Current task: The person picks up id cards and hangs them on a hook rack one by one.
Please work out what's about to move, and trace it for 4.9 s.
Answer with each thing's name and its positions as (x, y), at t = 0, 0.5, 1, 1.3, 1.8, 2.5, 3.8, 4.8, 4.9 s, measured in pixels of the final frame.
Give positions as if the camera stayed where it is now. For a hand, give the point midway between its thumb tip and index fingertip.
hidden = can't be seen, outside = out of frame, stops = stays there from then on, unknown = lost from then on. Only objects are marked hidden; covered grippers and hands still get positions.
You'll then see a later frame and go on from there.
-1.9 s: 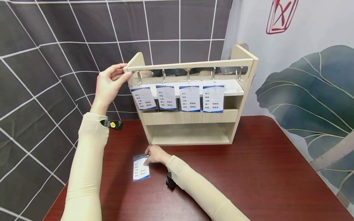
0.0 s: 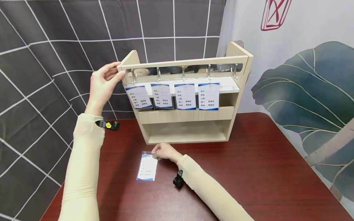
blue and white ID card in clear sleeve: (147, 166) (162, 167) (181, 164) (195, 160) (211, 153) (224, 135) (237, 95) stops
right hand: (154, 157) (167, 155) (187, 152) (201, 149) (220, 142) (235, 124) (250, 80) (243, 77) (243, 77)

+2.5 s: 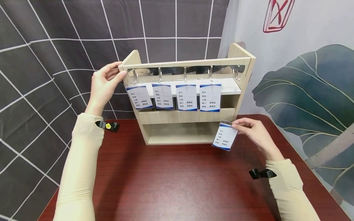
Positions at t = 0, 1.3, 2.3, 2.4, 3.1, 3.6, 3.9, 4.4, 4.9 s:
blue and white ID card in clear sleeve: (225, 136) (238, 97) (236, 97) (236, 97) (235, 98) (235, 99) (235, 99) (235, 98) (233, 96)
right hand: (236, 125) (252, 81) (245, 79) stops

